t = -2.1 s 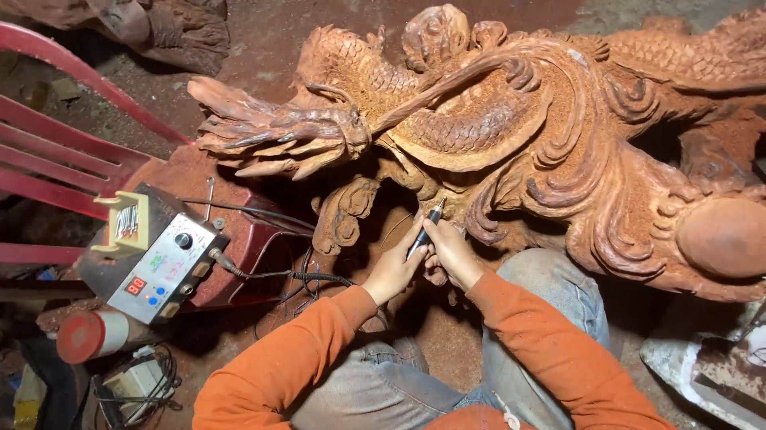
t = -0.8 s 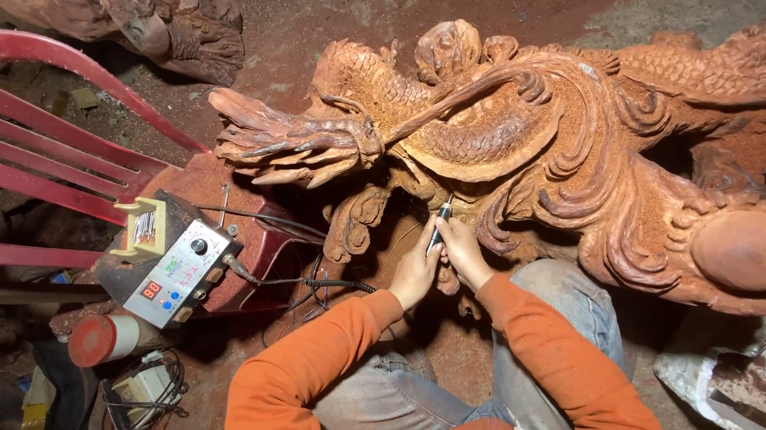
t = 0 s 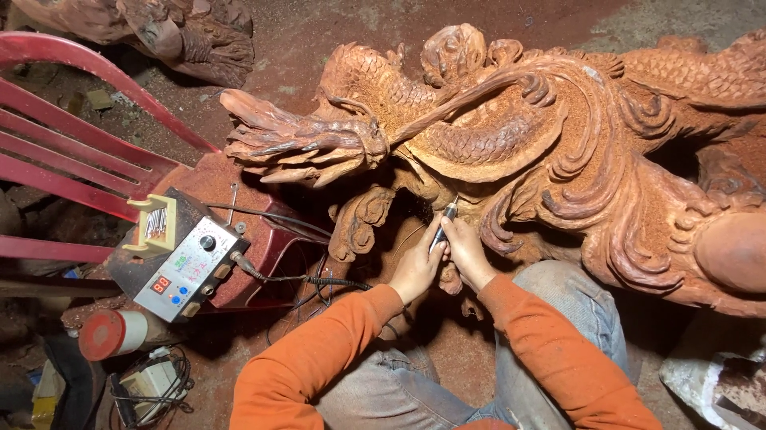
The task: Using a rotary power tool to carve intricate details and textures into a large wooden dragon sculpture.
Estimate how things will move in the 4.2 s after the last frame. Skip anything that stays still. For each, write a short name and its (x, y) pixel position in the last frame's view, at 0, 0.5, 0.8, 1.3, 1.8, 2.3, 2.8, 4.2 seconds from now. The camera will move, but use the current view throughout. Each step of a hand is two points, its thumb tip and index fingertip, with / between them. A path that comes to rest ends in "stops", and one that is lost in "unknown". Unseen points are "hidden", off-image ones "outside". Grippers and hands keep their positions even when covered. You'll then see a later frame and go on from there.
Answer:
black and silver rotary carving tool: (440, 233) (439, 233) (436, 236) (434, 236) (436, 236) (431, 239) (430, 242) (428, 249)
left hand: (445, 246)/(445, 212) (442, 247)/(439, 214) (436, 252)/(434, 218) (435, 249)/(434, 218) (438, 249)/(438, 218) (432, 252)/(433, 220) (432, 254)/(432, 222) (431, 262)/(430, 234)
right hand: (446, 218)/(441, 226) (445, 217)/(446, 224) (444, 217)/(444, 228) (442, 219)/(442, 228) (441, 220)/(437, 229) (437, 220)/(435, 233) (436, 224)/(433, 237) (433, 236)/(435, 248)

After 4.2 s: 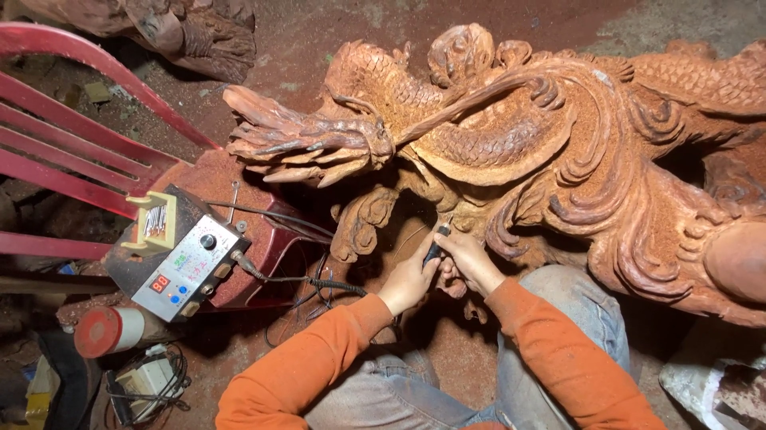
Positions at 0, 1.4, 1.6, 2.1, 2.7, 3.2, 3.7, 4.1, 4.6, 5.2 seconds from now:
left hand: (437, 262)/(436, 233) (439, 260)/(439, 228) (439, 260)/(439, 229) (437, 258)/(439, 226) (450, 265)/(444, 226) (435, 251)/(422, 227) (435, 247)/(424, 224) (433, 245)/(422, 224) stops
right hand: (438, 236)/(439, 247) (440, 231)/(438, 241) (439, 232)/(438, 244) (442, 228)/(439, 241) (439, 230)/(438, 238) (424, 221)/(430, 233) (423, 218)/(432, 229) (421, 218)/(433, 235) stops

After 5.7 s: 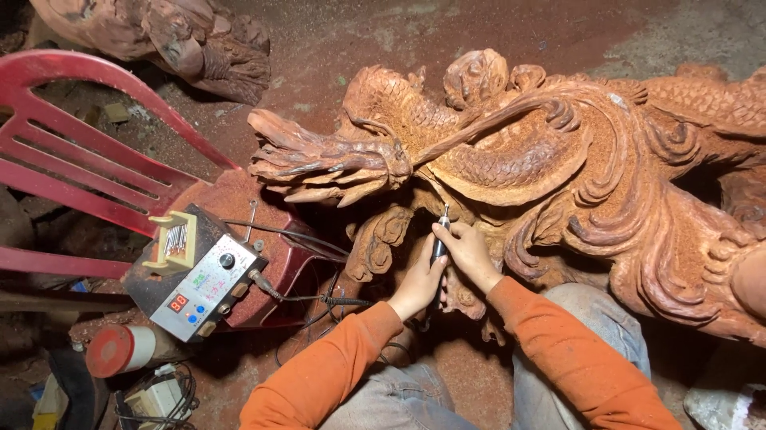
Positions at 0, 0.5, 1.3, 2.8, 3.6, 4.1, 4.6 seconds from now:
black and silver rotary carving tool: (439, 245) (439, 238) (444, 242) (447, 252) stops
left hand: (443, 256)/(434, 232) (446, 249)/(437, 224) (449, 257)/(445, 228) (455, 267)/(450, 242) (451, 268)/(447, 244) (451, 269)/(448, 246) (444, 269)/(441, 247)
right hand: (434, 227)/(441, 243) (436, 219)/(439, 238) (444, 227)/(442, 242) (451, 231)/(446, 250) stops

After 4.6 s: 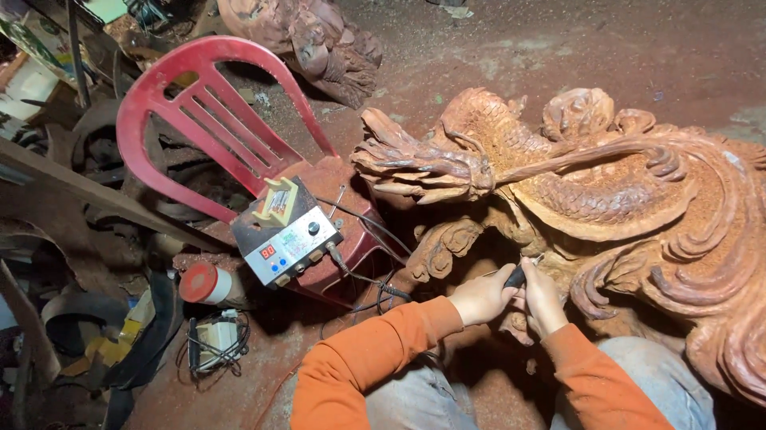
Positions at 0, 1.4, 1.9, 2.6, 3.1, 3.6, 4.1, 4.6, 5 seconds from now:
black and silver rotary carving tool: (516, 277) (503, 279) (505, 247) (506, 224) (514, 237) (513, 245) stops
left hand: (512, 286)/(513, 267) (500, 285)/(503, 266) (510, 253)/(503, 231) (506, 230)/(501, 213) (513, 246)/(509, 227) (512, 259)/(509, 237) stops
right hand: (526, 257)/(519, 268) (513, 260)/(504, 271) (504, 228)/(505, 244) (501, 209)/(507, 230) (512, 222)/(512, 241) (511, 233)/(512, 251) stops

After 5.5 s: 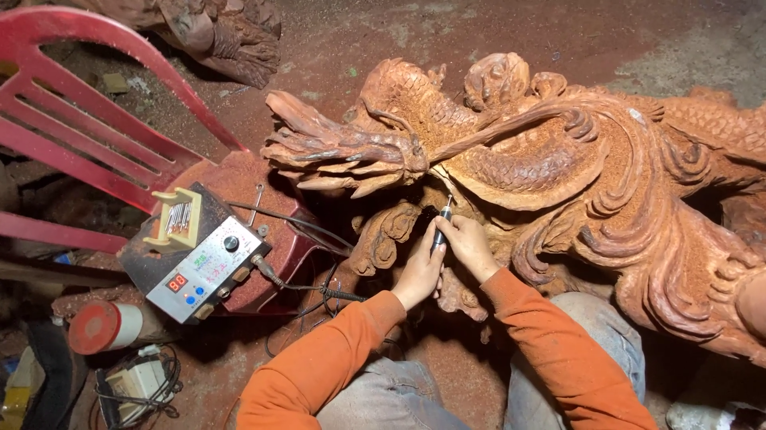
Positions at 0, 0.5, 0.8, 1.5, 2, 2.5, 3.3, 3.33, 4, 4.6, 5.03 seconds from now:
left hand: (441, 247)/(436, 224) (431, 252)/(428, 225) (432, 252)/(428, 223) (435, 245)/(433, 220) (432, 247)/(430, 221) (435, 244)/(436, 220) (430, 244)/(433, 220) stops
right hand: (435, 219)/(440, 236) (440, 223)/(444, 237) (445, 220)/(449, 236) (449, 216)/(453, 232) (448, 218)/(452, 234) (449, 214)/(452, 230) (443, 215)/(445, 230) stops

